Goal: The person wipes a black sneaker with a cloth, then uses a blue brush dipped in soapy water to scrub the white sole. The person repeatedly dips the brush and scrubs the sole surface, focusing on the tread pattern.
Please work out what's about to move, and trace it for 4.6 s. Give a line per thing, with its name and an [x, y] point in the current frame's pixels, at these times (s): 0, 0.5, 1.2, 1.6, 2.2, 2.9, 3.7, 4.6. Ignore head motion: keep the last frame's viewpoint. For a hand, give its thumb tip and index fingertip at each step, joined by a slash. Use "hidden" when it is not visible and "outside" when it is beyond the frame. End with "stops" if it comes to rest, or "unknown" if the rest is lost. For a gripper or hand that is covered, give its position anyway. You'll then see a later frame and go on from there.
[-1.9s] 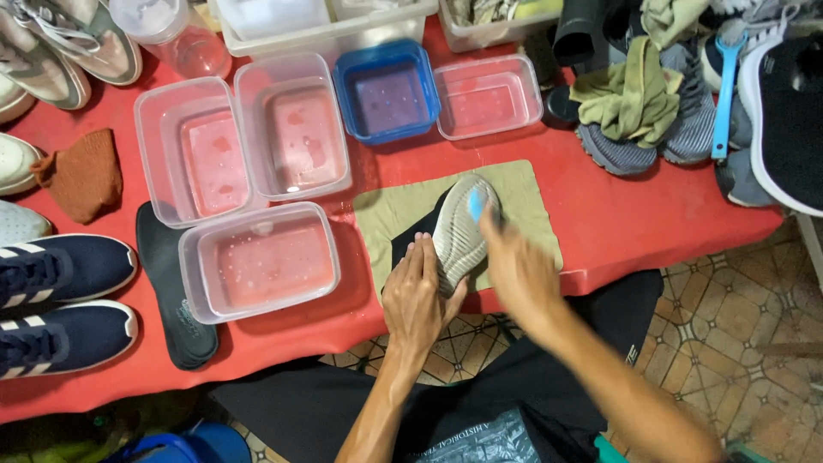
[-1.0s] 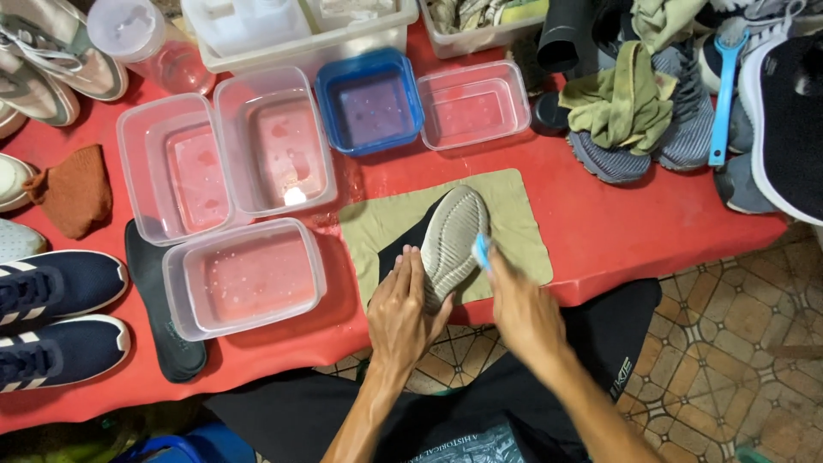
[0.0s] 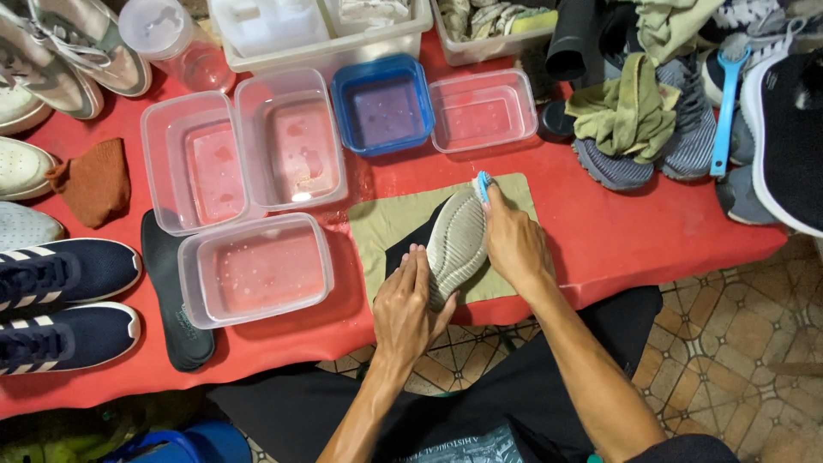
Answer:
black sneaker with white sole: [447, 248] [447, 250] [446, 253] [446, 255] [433, 267] [443, 261] [441, 254] [441, 254]
blue scrub brush: [486, 201] [487, 207] [483, 261] [487, 273] [362, 146] [427, 220] [453, 234] [472, 214]
right hand: [486, 208]/[484, 194] [486, 221]/[485, 199] [485, 280]/[484, 253] [484, 283]/[487, 255] [317, 150]/[320, 152] [422, 232]/[406, 213] [459, 257]/[451, 226] [483, 235]/[471, 201]

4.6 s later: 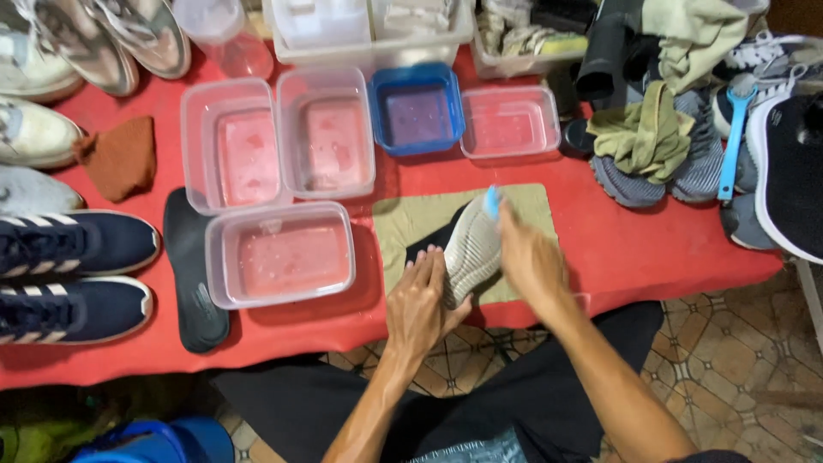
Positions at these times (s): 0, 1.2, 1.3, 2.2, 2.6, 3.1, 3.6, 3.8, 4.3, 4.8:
blue scrub brush: [496, 215] [478, 254] [477, 242] [524, 276] [517, 263] [502, 258] [536, 268] [524, 245] [505, 232] [527, 225]
right hand: [507, 236]/[497, 202] [492, 274]/[477, 241] [487, 263]/[476, 232] [526, 289]/[508, 262] [524, 274]/[508, 257] [507, 271]/[491, 250] [510, 264]/[528, 238] [500, 250]/[515, 218] [494, 252]/[494, 213] [503, 230]/[517, 208]

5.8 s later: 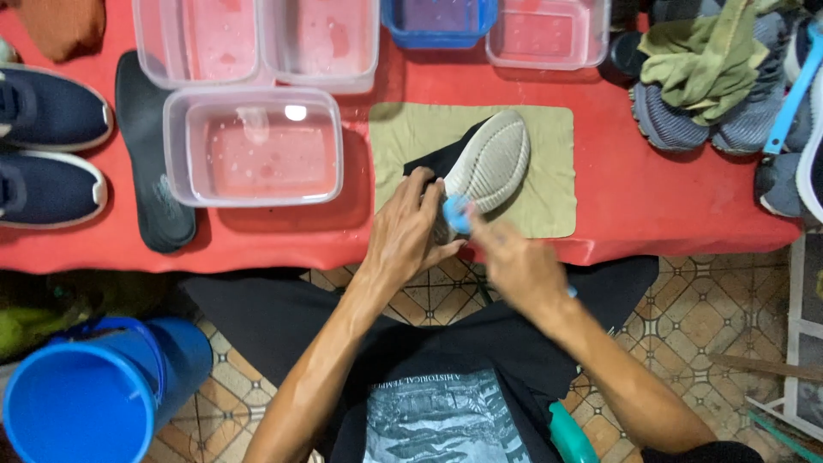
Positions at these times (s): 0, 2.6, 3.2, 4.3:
black sneaker with white sole: [473, 174] [456, 187] [456, 187] [460, 193]
blue scrub brush: [476, 229] [491, 189] [491, 190] [376, 29]
right hand: [489, 244]/[462, 218] [485, 196]/[485, 169] [487, 198]/[487, 171] [353, 35]/[350, 44]

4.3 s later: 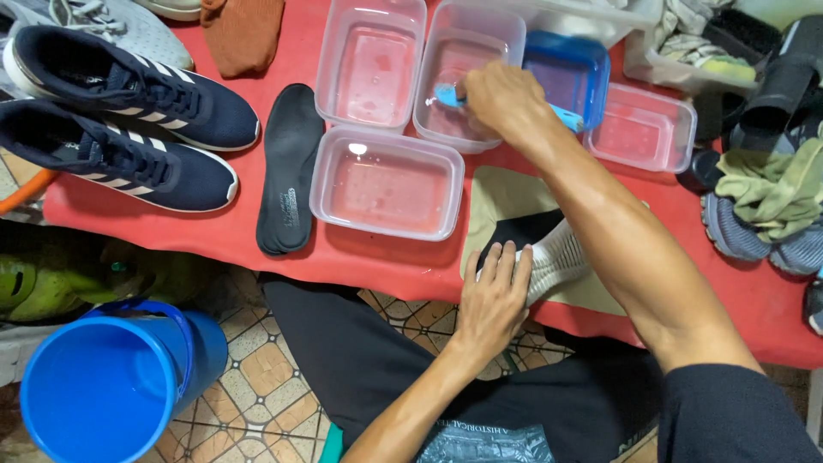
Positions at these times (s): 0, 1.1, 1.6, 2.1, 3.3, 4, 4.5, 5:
black sneaker with white sole: [547, 255] [556, 247] [554, 245] [551, 248] [550, 249] [558, 250] [616, 234] [560, 252]
blue scrub brush: [504, 107] [550, 304] [545, 288] [584, 254] [571, 269] [633, 254] [664, 275] [630, 228]
left hand: [516, 303]/[525, 247] [531, 300]/[513, 247] [525, 305]/[509, 249] [526, 303]/[508, 248] [518, 309]/[514, 249] [537, 308]/[508, 248] [614, 339]/[591, 299] [554, 295]/[505, 225]
right hand: [484, 107]/[477, 113] [546, 321]/[527, 286] [548, 307]/[528, 281] [594, 276]/[587, 252] [576, 291]/[566, 262] [634, 259]/[628, 247] [597, 278]/[669, 234] [602, 283]/[568, 213]

